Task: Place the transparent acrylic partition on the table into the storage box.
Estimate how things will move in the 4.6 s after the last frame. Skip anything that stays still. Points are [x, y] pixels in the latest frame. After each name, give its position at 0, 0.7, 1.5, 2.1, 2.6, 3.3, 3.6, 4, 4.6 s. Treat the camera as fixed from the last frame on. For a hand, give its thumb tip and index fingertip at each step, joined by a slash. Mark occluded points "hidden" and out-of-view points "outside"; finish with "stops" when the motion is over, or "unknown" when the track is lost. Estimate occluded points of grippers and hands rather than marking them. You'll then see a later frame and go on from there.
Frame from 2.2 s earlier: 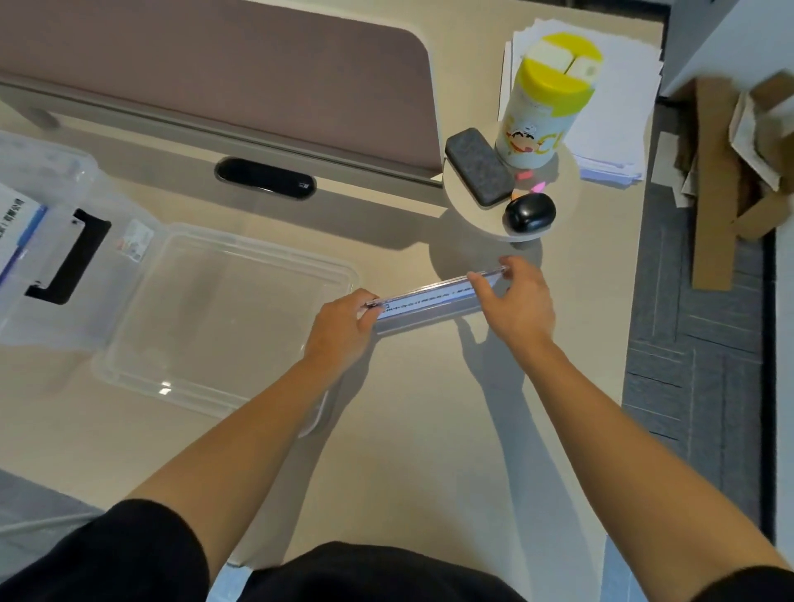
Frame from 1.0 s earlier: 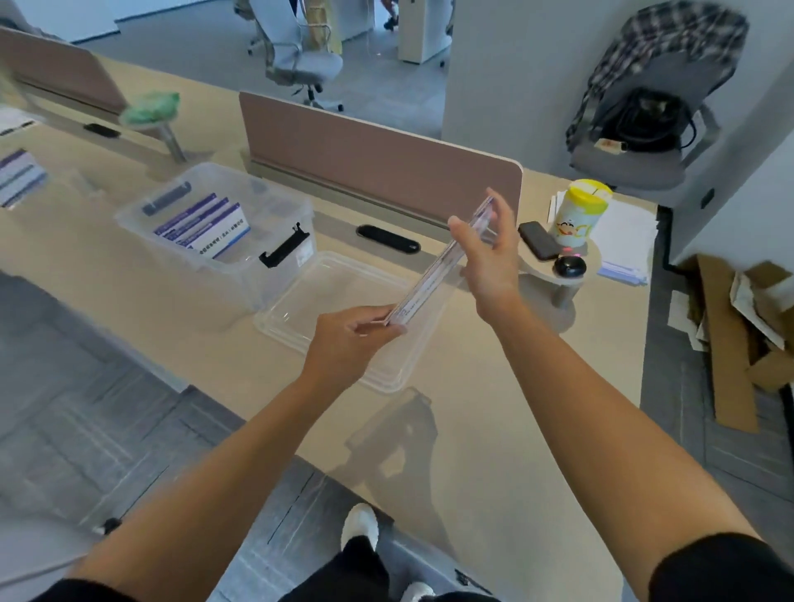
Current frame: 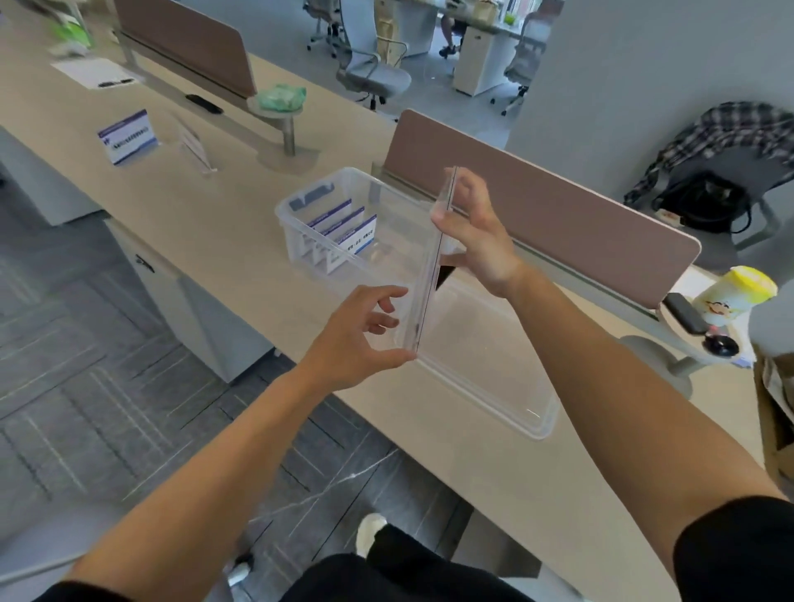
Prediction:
acrylic sign holder with blue and white card: [431, 263] [348, 145] [370, 188] [371, 246] [368, 238] [364, 236] [363, 236] [364, 236] [335, 212]
left hand: [415, 352]/[406, 288] [338, 221]/[332, 164] [320, 203]/[327, 183] [319, 208]/[323, 180] [318, 208]/[323, 180] [317, 208]/[323, 181] [317, 208]/[323, 181] [316, 209]/[323, 181] [274, 182]/[276, 178]
right hand: [425, 208]/[438, 173] [352, 134]/[359, 98] [373, 173]/[401, 163] [374, 230]/[390, 226] [355, 244]/[379, 227] [350, 241]/[375, 226] [349, 240]/[374, 226] [349, 239]/[375, 226] [321, 175]/[326, 183]

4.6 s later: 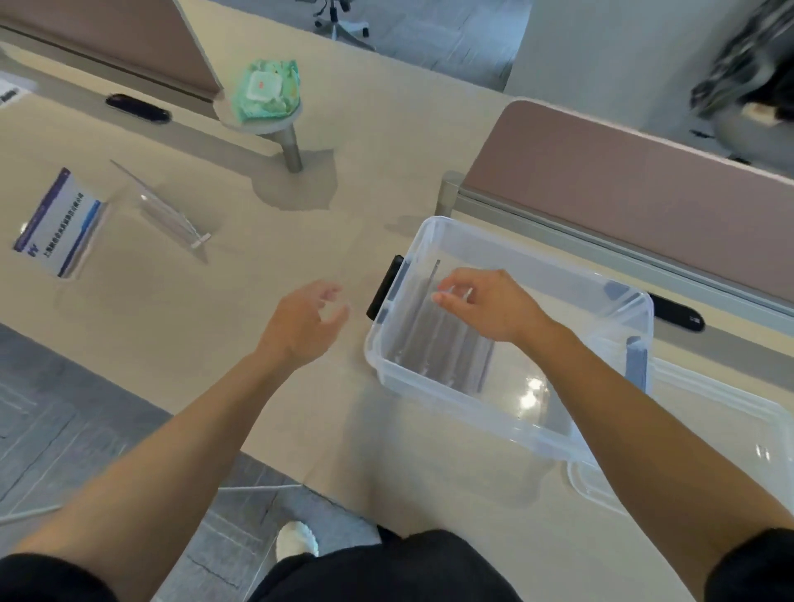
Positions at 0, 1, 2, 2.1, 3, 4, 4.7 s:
acrylic sign holder with blue and white card: [60, 223] [60, 223] [61, 219] [58, 217] [64, 148] [294, 223] [603, 260]
left hand: [346, 305]/[339, 288] [13, 250]/[11, 247] outside/[36, 237] outside/[27, 231] [5, 181]/[45, 184] [262, 325]/[268, 260] [556, 363]/[556, 264]
right hand: [435, 293]/[436, 292] [111, 214]/[127, 215] [45, 175]/[81, 172] [45, 177]/[83, 181] [24, 73]/[81, 82] [360, 139]/[404, 120] [596, 208]/[620, 168]

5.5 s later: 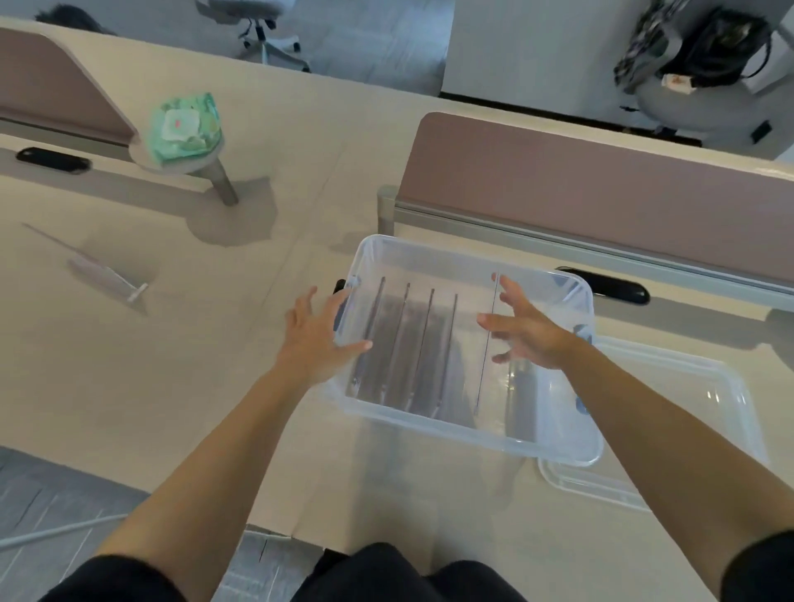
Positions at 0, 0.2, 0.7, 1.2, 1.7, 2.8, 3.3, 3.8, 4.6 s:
acrylic sign holder with blue and white card: [488, 348] [471, 355] [481, 361] [482, 364] [478, 358] [434, 378] stops
acrylic sign holder with blue and white card: [93, 266] [93, 266] [93, 266] [93, 266] [93, 266] [93, 266] [93, 266] [93, 266] [79, 257]
left hand: [370, 343]/[347, 291] [367, 340]/[349, 291] [374, 337]/[350, 287] [365, 333]/[348, 288] [363, 333]/[349, 289] [289, 339]/[285, 326] [68, 382]/[77, 378] [21, 316]/[2, 317] [103, 271]/[82, 262]
right hand: [474, 320]/[490, 278] [455, 334]/[477, 297] [467, 334]/[488, 306] [473, 386]/[487, 321] [465, 379]/[479, 318] [370, 315]/[377, 314] [171, 338]/[191, 332] [99, 263]/[119, 262] [33, 214]/[60, 214]

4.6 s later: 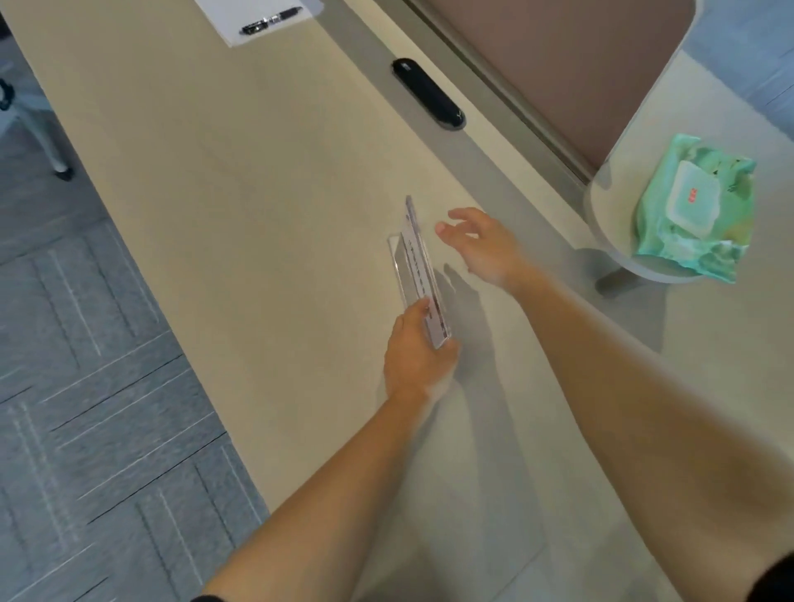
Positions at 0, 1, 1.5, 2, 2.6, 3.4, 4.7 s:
acrylic sign holder with blue and white card: [422, 276] [575, 384] outside hidden hidden outside outside
left hand: [455, 336]/[432, 299] [552, 518]/[554, 420] outside unknown
right hand: [435, 221]/[443, 217] [606, 314]/[630, 275] outside unknown

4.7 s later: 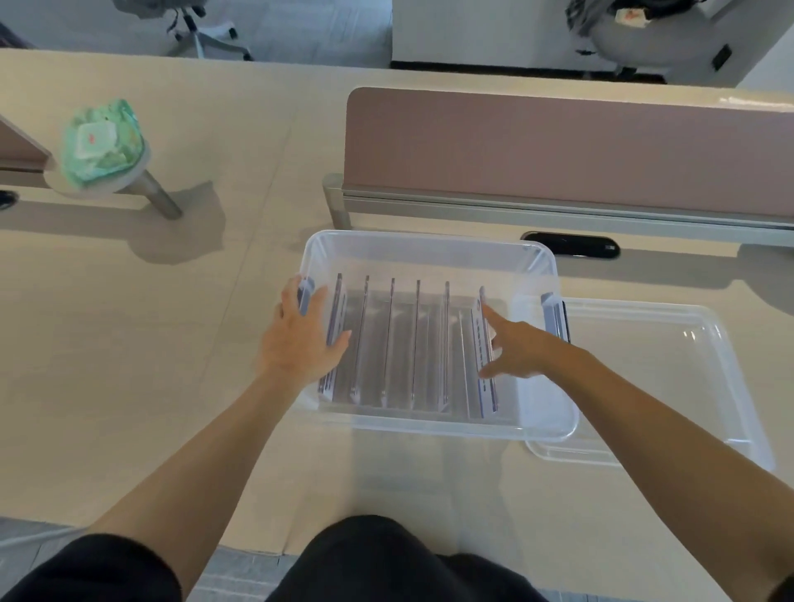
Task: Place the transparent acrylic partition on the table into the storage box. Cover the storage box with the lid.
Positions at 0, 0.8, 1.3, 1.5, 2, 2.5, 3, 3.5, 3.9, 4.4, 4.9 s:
acrylic sign holder with blue and white card: [484, 351] [475, 348] [473, 346] [474, 345] [473, 328] stops
clear plastic storage box lid: [645, 382] [645, 382] [645, 382] [645, 382] [645, 382] [645, 382] [645, 382] [624, 385] [643, 363] outside outside
left hand: [348, 332]/[323, 288] [343, 332]/[323, 293] [344, 331]/[323, 293] [345, 331]/[323, 294] [366, 336]/[346, 300] [568, 338]/[574, 300] [608, 369]/[598, 292] [594, 363]/[587, 290] [618, 335]/[594, 275] outside/[740, 272] [782, 536]/[713, 489]
right hand: [477, 376]/[482, 303] [477, 393]/[475, 299] [475, 392]/[474, 298] [474, 392]/[472, 300] [470, 367]/[471, 294] [613, 337]/[619, 307] [692, 360]/[692, 293] [654, 360]/[639, 290] [678, 335]/[680, 283] outside outside

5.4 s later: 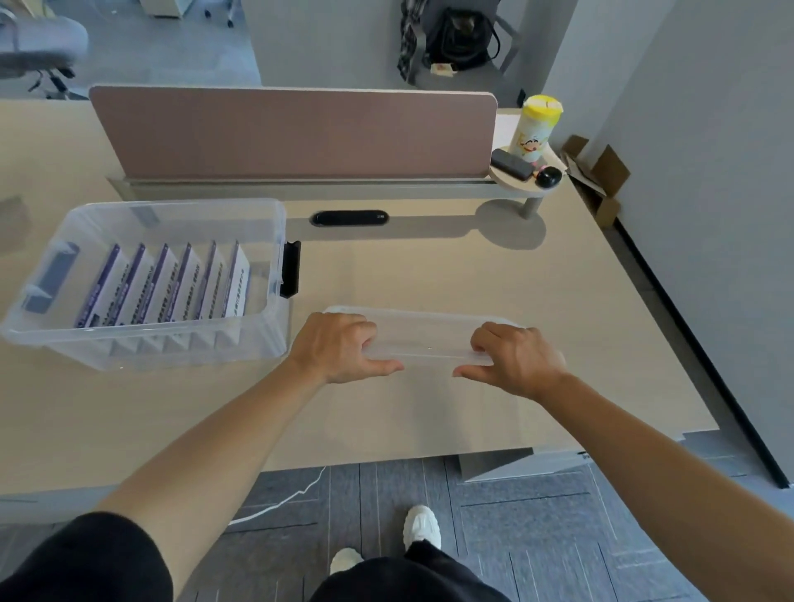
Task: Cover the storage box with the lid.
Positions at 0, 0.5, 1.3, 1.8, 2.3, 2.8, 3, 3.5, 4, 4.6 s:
clear plastic storage box lid: [424, 338] [396, 242] [85, 237] [106, 219] [116, 251] [136, 263] [131, 262] [158, 263] [165, 263] [182, 272]
left hand: [401, 364]/[351, 348] [372, 279]/[308, 273] [70, 289]/outside [84, 268]/[18, 265] [89, 320]/[37, 307] [93, 337]/[51, 322] [91, 319]/[54, 319] [134, 262]/[134, 235] [139, 262]/[137, 232] [76, 233]/[61, 248]
right hand: [456, 366]/[486, 353] [435, 272]/[465, 251] [152, 273]/[202, 252] [149, 253]/[200, 240] [148, 304]/[198, 290] [191, 336]/[205, 312] [170, 324]/[203, 312] [169, 266]/[192, 235] [176, 267]/[192, 234] [274, 222]/[303, 238]

